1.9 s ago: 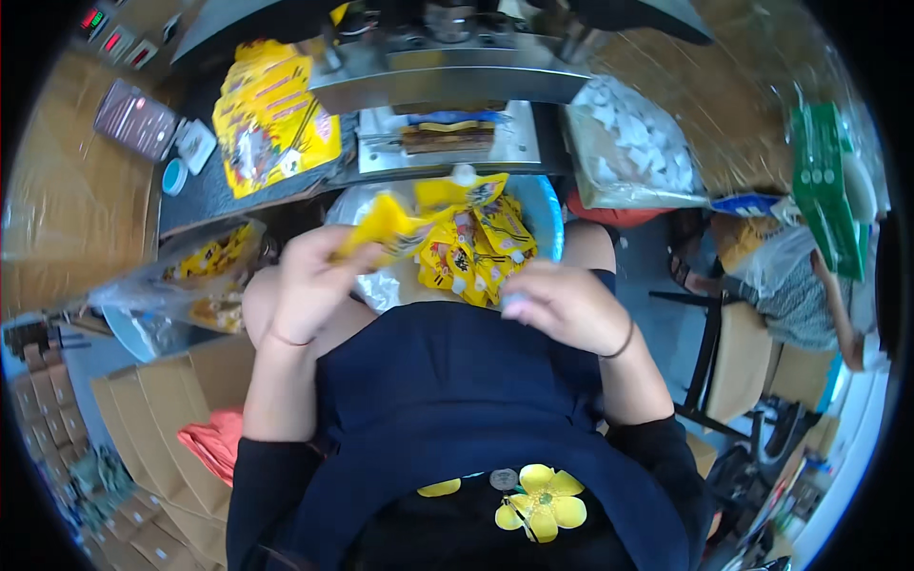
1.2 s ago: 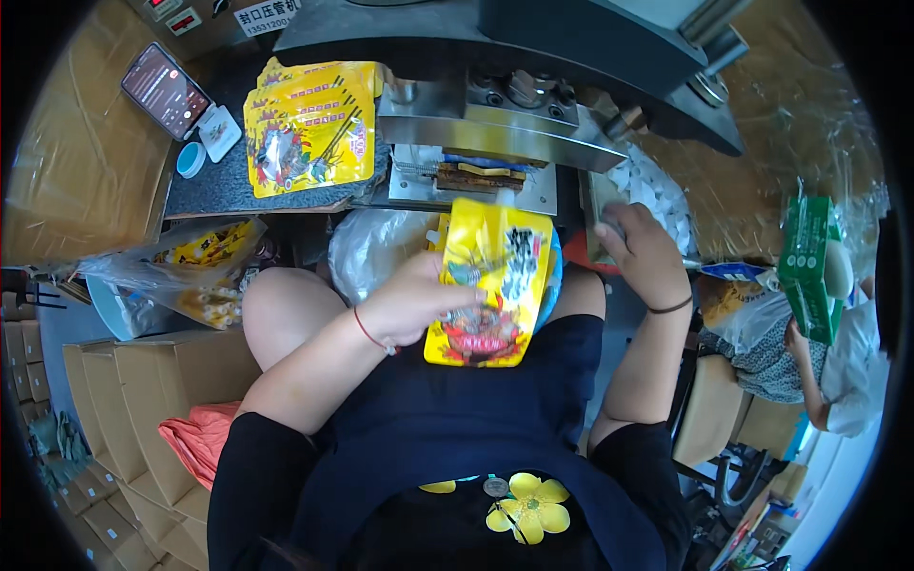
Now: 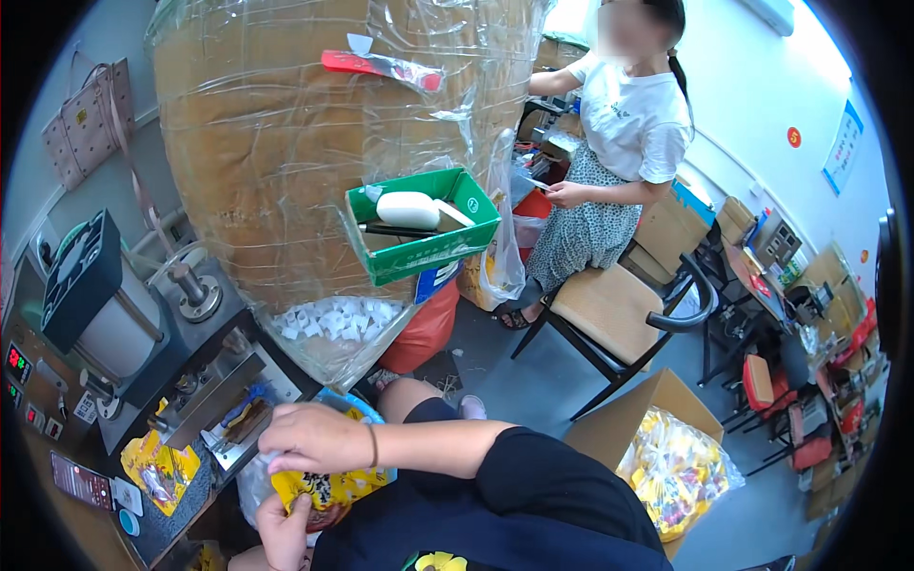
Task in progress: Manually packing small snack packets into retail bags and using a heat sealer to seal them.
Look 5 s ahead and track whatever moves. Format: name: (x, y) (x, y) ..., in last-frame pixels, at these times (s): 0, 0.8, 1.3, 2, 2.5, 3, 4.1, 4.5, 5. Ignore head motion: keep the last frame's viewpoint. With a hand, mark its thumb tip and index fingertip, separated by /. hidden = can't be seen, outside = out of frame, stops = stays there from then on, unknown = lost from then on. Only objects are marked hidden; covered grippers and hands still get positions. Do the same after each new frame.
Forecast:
yellow printed pouch: (311, 487) (290, 446) (289, 449) hidden hidden hidden hidden hidden hidden
yellow printed pouch: (161, 474) (161, 474) (210, 482) (307, 463) (289, 447) (289, 447) hidden hidden hidden
yellow printed pouch: hidden hidden (166, 464) (166, 464) (166, 463) (298, 463) (281, 446) (279, 447) hidden
yellow printed pouch: hidden hidden hidden hidden hidden (167, 463) (167, 463) (194, 468) (290, 456)
white plastic spout: hidden hidden (307, 374) (253, 419) (250, 417) (247, 414) hidden hidden hidden
white plastic spout: hidden hidden hidden hidden (345, 328) (302, 429) hidden hidden hidden
white plastic spout: hidden hidden hidden hidden hidden hidden (324, 399) (321, 401) (261, 423)
left hand: (304, 496)/(302, 490) (271, 452)/(266, 438) (224, 497)/(219, 487) (305, 467)/(307, 449) (188, 459)/(159, 447) (292, 485)/(290, 480) (274, 443)/(276, 426) (222, 481)/(192, 457) (292, 479)/(296, 476)
right hand: (280, 463)/(278, 446) (346, 331)/(334, 322) (321, 365)/(317, 356) (340, 338)/(324, 327) (346, 333)/(338, 322) (308, 415)/(309, 410) (313, 394)/(319, 393) (311, 406)/(321, 406) (267, 423)/(268, 414)

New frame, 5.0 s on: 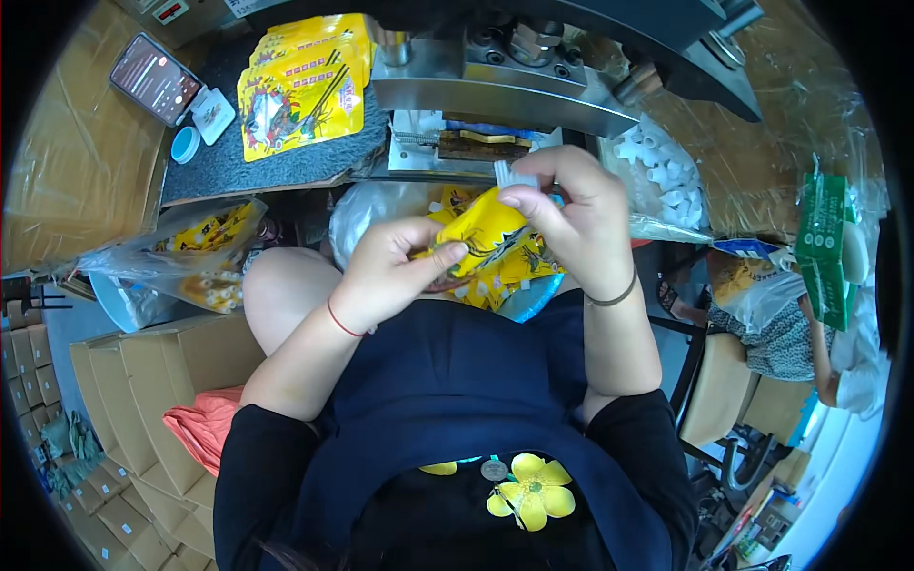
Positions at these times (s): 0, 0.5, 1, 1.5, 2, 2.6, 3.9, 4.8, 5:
yellow printed pouch: (483, 231) (481, 211) (485, 212) hidden hidden hidden hidden hidden hidden
yellow printed pouch: (301, 114) (301, 114) (323, 156) (497, 256) (485, 211) (487, 210) hidden hidden hidden
yellow printed pouch: hidden hidden (298, 99) (298, 99) (298, 99) (382, 182) (489, 214) hidden hidden
yellow printed pouch: hidden hidden hidden hidden hidden (294, 99) (327, 135) (492, 232) (481, 214)
white plastic spout: hidden hidden (643, 175) (528, 193) hidden hidden hidden hidden hidden
white plastic spout: hidden hidden hidden hidden hidden hidden (658, 181) (502, 145) hidden
left hand: (458, 254)/(459, 251) (478, 221)/(494, 199) (344, 183)/(339, 146) (488, 255)/(497, 253) (480, 200)/(490, 180) (352, 206)/(355, 189) (358, 175)/(344, 131) (490, 239)/(505, 216) (475, 196)/(486, 175)
right hand: (525, 187)/(533, 178) (633, 182)/(640, 165) (641, 180)/(643, 162) (532, 192)/(527, 185) (635, 190)/(637, 170) (590, 201)/(588, 183) (648, 181)/(658, 166) (642, 184)/(639, 159) (632, 192)/(629, 166)

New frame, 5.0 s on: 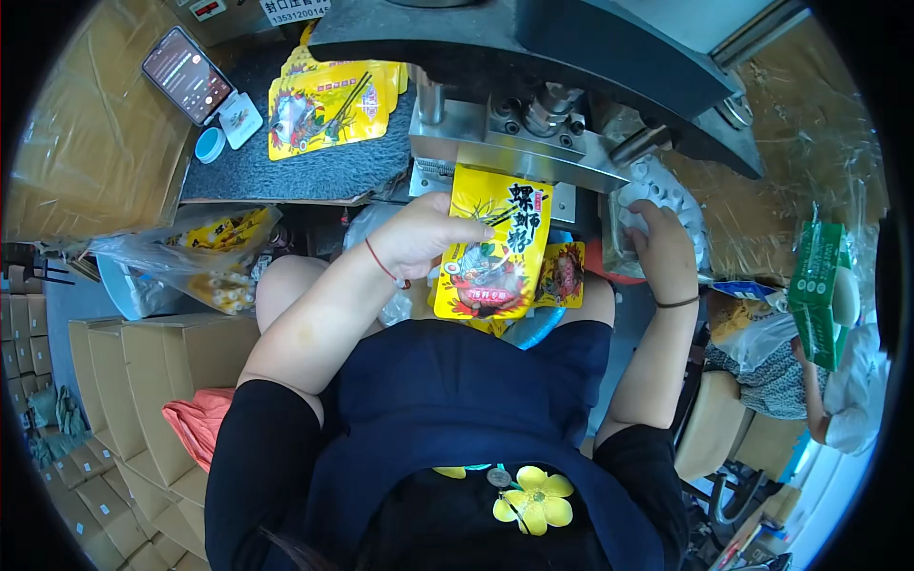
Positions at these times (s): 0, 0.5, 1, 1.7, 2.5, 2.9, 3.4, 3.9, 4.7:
yellow printed pouch: (327, 116) (352, 188) (508, 293) (497, 248) (497, 248) hidden hidden hidden hidden
yellow printed pouch: hidden (330, 115) (330, 115) (330, 115) (333, 188) (502, 264) (501, 262) (494, 244) hidden
yellow printed pouch: hidden hidden hidden hidden (320, 143) (320, 143) (320, 143) (321, 151) (519, 309)
white plastic spout: hidden (661, 212) (540, 234) (527, 230) (512, 225) hidden hidden hidden hidden
white plastic spout: hidden hidden hidden hidden (653, 224) (525, 225) (518, 177) hidden hidden
white plastic spout: hidden hidden hidden hidden hidden hidden hidden (631, 220) (555, 240)
left hand: (489, 227)/(500, 208) (347, 209)/(352, 181) (499, 302)/(498, 299) (445, 187)/(436, 172) (352, 203)/(349, 165) (489, 284)/(482, 279) (501, 264)/(518, 243) (366, 194)/(353, 145) (514, 298)/(526, 291)
right hand: (637, 231)/(636, 206) (657, 228)/(661, 204) (560, 238)/(551, 236) (626, 213)/(624, 195) (650, 225)/(648, 210) (550, 233)/(543, 217) (634, 223)/(630, 194) (629, 228)/(633, 206) (590, 228)/(581, 208)

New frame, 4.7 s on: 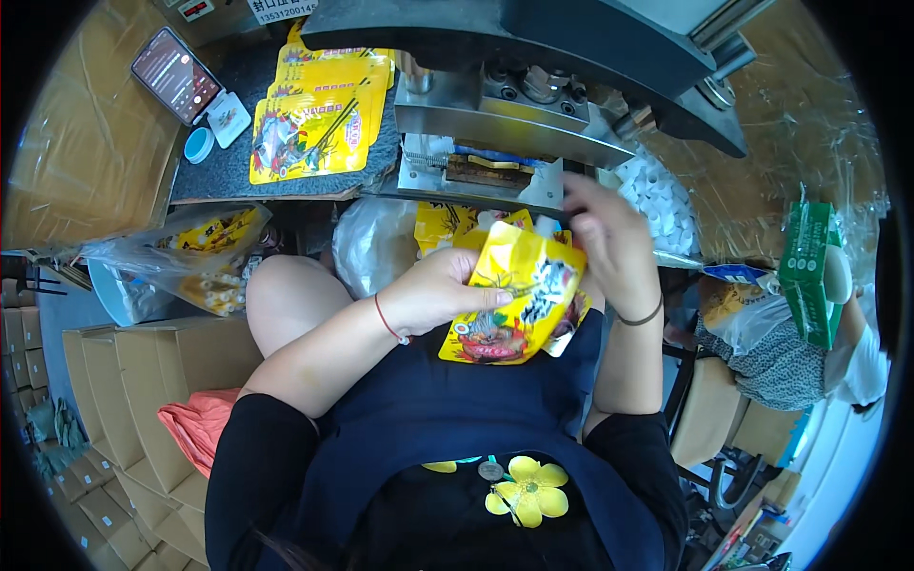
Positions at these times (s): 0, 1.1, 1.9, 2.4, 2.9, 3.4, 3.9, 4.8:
yellow printed pouch: (511, 295) (533, 310) hidden hidden hidden hidden hidden hidden
yellow printed pouch: (310, 138) (467, 242) (486, 235) (486, 235) hidden hidden hidden hidden
yellow printed pouch: hidden (316, 138) (316, 136) (448, 238) (511, 303) (485, 235) (485, 235) hidden
yellow printed pouch: hidden hidden hidden (314, 135) (314, 135) (314, 135) (380, 189) (485, 234)
white plastic spout: hidden hidden hidden (628, 214) (540, 235) hidden hidden hidden
white plastic spout: hidden hidden hidden hidden hidden (625, 199) (604, 213) hidden
left hand: (506, 287)/(517, 280) (447, 263)/(442, 257) (372, 167)/(345, 117) (430, 259)/(425, 245) (504, 300)/(508, 297) (470, 216)/(471, 189) (363, 213)/(366, 200) (472, 230)/(489, 206)
right hand: (579, 214)/(569, 195) (523, 211)/(529, 201) (629, 212)/(630, 183) (624, 211)/(624, 201) (541, 229)/(549, 215) (623, 210)/(629, 191) (606, 223)/(611, 203) (625, 225)/(623, 202)

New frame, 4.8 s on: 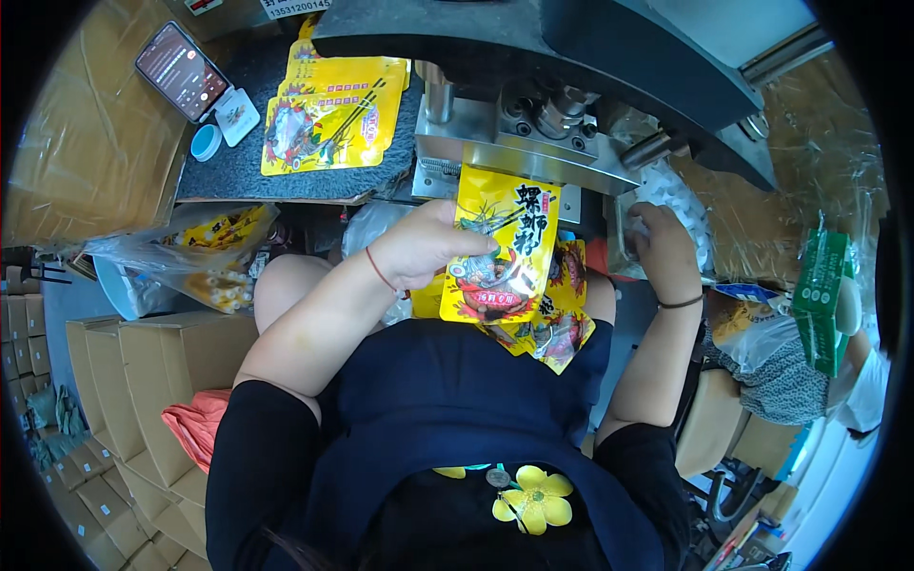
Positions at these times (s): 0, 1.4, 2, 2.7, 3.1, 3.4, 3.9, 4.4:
yellow printed pouch: (323, 136) (522, 304) (498, 245) hidden hidden hidden hidden hidden
yellow printed pouch: hidden (332, 119) (331, 119) (486, 254) (545, 250) (536, 263) (515, 290) (517, 313)
white plastic spout: (637, 224) (565, 237) hidden hidden hidden hidden hidden hidden
white plastic spout: hidden hidden hidden (604, 237) (653, 235) (616, 234) (566, 263) (544, 234)
left hand: (486, 241)/(504, 215) (512, 314)/(525, 303) (371, 142)/(350, 99) (454, 250)/(470, 248) (485, 304)/(496, 291) (461, 295)/(464, 278) (498, 308)/(492, 304) (512, 325)/(529, 302)
right hand: (641, 237)/(639, 213) (601, 228)/(599, 215) (642, 220)/(649, 201) (608, 241)/(601, 222) (629, 223)/(646, 223) (614, 240)/(629, 238) (576, 262)/(576, 250) (626, 230)/(627, 206)

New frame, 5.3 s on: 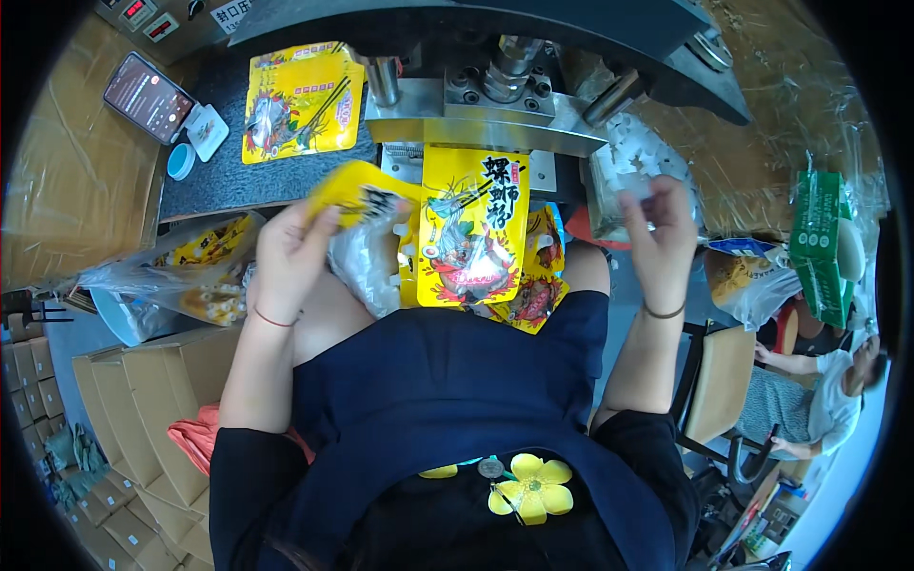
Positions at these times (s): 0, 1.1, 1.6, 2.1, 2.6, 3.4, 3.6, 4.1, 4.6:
yellow printed pouch: (360, 197) (474, 222) (474, 222) hidden hidden hidden hidden hidden hidden
yellow printed pouch: (301, 117) (301, 117) (396, 208) (495, 278) (475, 224) hidden hidden hidden hidden
yellow printed pouch: hidden hidden (294, 120) (294, 120) (295, 119) (488, 258) (503, 267) (507, 278) (466, 220)
white plastic spout: hidden hidden (519, 218) (523, 198) hidden hidden hidden hidden hidden
left hand: (346, 220)/(343, 201) (380, 155)/(356, 123) (376, 227)/(374, 229) (484, 293)/(501, 275) (348, 139)/(316, 98) (465, 265)/(468, 264) (481, 275)/(480, 274) (492, 288)/(500, 283) (468, 230)/(484, 204)
right hand: (622, 202)/(631, 181) (622, 194)/(622, 170) (522, 219)/(525, 203) (571, 192)/(564, 184) (620, 184)/(620, 161) (533, 199)/(540, 201) (541, 201)/(543, 205) (540, 211)/(546, 212) (616, 182)/(620, 158)

